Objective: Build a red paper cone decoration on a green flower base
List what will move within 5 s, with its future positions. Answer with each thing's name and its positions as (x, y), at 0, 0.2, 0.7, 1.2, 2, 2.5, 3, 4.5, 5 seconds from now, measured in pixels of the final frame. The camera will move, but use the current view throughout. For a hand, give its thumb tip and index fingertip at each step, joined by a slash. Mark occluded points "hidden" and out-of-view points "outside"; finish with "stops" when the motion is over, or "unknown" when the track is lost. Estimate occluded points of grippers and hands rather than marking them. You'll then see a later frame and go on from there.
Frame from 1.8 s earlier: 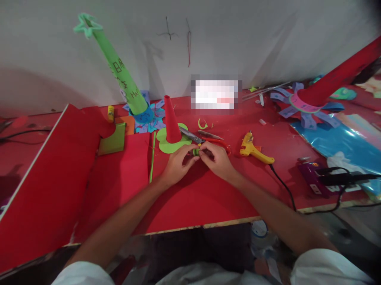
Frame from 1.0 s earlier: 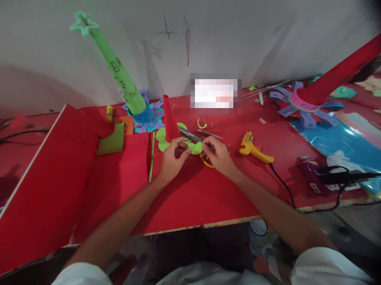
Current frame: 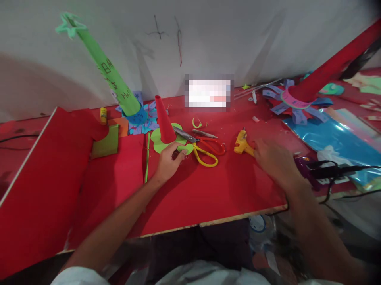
small green paper heart: (186, 149) (188, 149) (192, 152) (188, 160) (186, 162) (183, 160) hidden hidden (185, 163)
yellow hot glue gun: (245, 146) (247, 147) (245, 146) (216, 134) (204, 154) (206, 156) (207, 159) (209, 162) (205, 162)
left hand: (189, 149)/(185, 154) (189, 150)/(186, 154) (190, 154)/(191, 153) (184, 156)/(187, 157) (177, 148)/(180, 149) (191, 161)/(199, 157) (192, 163)/(202, 160) (195, 167)/(204, 165) (181, 155)/(186, 151)
right hand: (257, 147)/(255, 146) (254, 154)/(249, 147) (255, 151)/(249, 140) (226, 140)/(221, 126) (204, 159)/(212, 158) (203, 162)/(211, 158) (204, 162)/(210, 159) stops

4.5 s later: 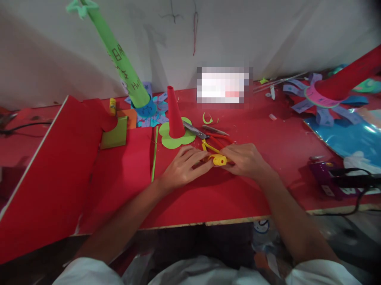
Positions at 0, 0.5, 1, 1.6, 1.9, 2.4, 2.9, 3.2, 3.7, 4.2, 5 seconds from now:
small green paper heart: hidden (194, 159) (194, 159) (196, 159) (195, 158) (195, 158) (197, 159) (197, 158) (197, 157) (190, 157) (178, 100)
yellow hot glue gun: (220, 160) (215, 160) (217, 157) (223, 152) (232, 150) (261, 150) stops
left hand: (204, 164)/(214, 163) (189, 151)/(195, 147) (189, 155)/(191, 155) (189, 155)/(191, 155) (190, 152)/(191, 154) (192, 152)/(195, 149) (193, 161)/(192, 154) (192, 160)/(190, 154) (193, 153)/(193, 154) (189, 149)/(189, 149) (122, 72)/(141, 87)
right hand: (216, 162)/(221, 159) (214, 162)/(220, 158) (215, 161)/(222, 157) (220, 157)/(226, 153) (232, 155)/(229, 147) (267, 159)/(264, 145) (203, 139)/(195, 139) (198, 135)/(193, 137) (200, 131)/(199, 135) (188, 145)/(189, 149) (186, 98)/(194, 99)

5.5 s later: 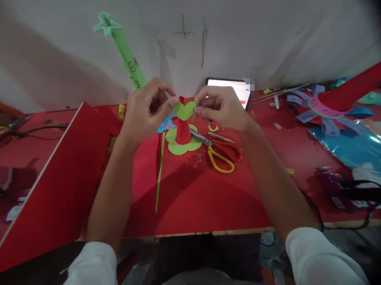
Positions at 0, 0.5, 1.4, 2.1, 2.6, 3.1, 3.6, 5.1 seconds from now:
left hand: (176, 97)/(174, 99) (180, 104)/(175, 109) (176, 103)/(172, 106) (180, 102)/(173, 106) (181, 101)/(173, 106) (187, 107)/(181, 99) (187, 102)/(184, 103) (163, 87)/(162, 98)
right hand: (191, 111)/(198, 108) (187, 109)/(193, 110) (186, 104)/(195, 107) (186, 103)/(195, 107) (187, 103)/(195, 106) (185, 107)/(193, 104) (185, 106)/(193, 106) (210, 105)/(207, 106)

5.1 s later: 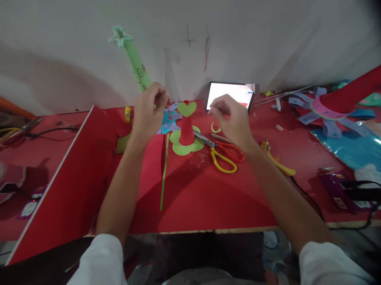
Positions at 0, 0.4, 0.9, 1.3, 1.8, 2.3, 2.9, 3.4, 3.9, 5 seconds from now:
folded green paper sheet: (122, 144) (122, 144) (122, 144) (122, 144) (122, 144) (122, 144) (137, 132) (132, 128) (193, 147) (219, 154)
left hand: (169, 92)/(168, 101) (168, 128)/(166, 130) (173, 139)/(166, 137) (172, 139)/(166, 138) (173, 139)/(173, 140) (177, 142)/(173, 143) (144, 136)/(134, 128) (123, 130)/(123, 124) (166, 139)/(163, 145) (202, 161)/(199, 156)
right hand: (213, 108)/(210, 109) (218, 146)/(216, 138) (218, 155)/(215, 139) (218, 154)/(215, 136) (219, 151)/(219, 135) (217, 152)/(218, 137) (216, 153)/(217, 141) (217, 147)/(221, 134) (218, 144)/(214, 148) (218, 144)/(219, 146)

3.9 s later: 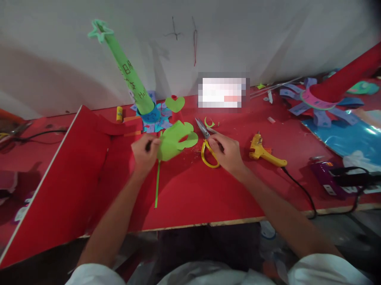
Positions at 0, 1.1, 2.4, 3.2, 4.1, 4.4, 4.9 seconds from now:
folded green paper sheet: (173, 141) (195, 145) (205, 147) (200, 144) (199, 140) (196, 141) (196, 143)
left hand: (157, 136)/(155, 143) (195, 157)/(192, 152) (187, 148)/(180, 154) (192, 154)/(188, 154) (190, 151)/(188, 151) (188, 147)/(183, 152) (187, 146)/(184, 150)
right hand: (209, 139)/(207, 143) (209, 139)/(211, 141) (221, 128)/(213, 139) (212, 137)/(210, 137) (203, 143)/(210, 150) (205, 141)/(207, 148) (202, 145)/(208, 152)

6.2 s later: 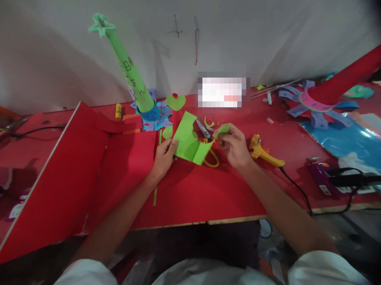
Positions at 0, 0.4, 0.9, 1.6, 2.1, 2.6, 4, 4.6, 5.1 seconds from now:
folded green paper sheet: (195, 144) (205, 148) (207, 150) (205, 150) (206, 149) (199, 147) (200, 145) (192, 144) (189, 142)
left hand: (179, 139)/(172, 151) (181, 142)/(177, 146) (182, 143)/(178, 148) (184, 145)/(182, 149) (181, 142)/(178, 146) (187, 148)/(187, 151) (194, 157)/(187, 139) (192, 153)/(187, 154) (186, 148)/(187, 142)
right hand: (218, 134)/(222, 133) (234, 124)/(235, 132) (237, 121)/(236, 133) (219, 135)/(218, 126) (209, 141)/(207, 129) (200, 149)/(202, 129) (200, 146)/(201, 148) (203, 145)/(205, 149) (208, 151)/(209, 137)

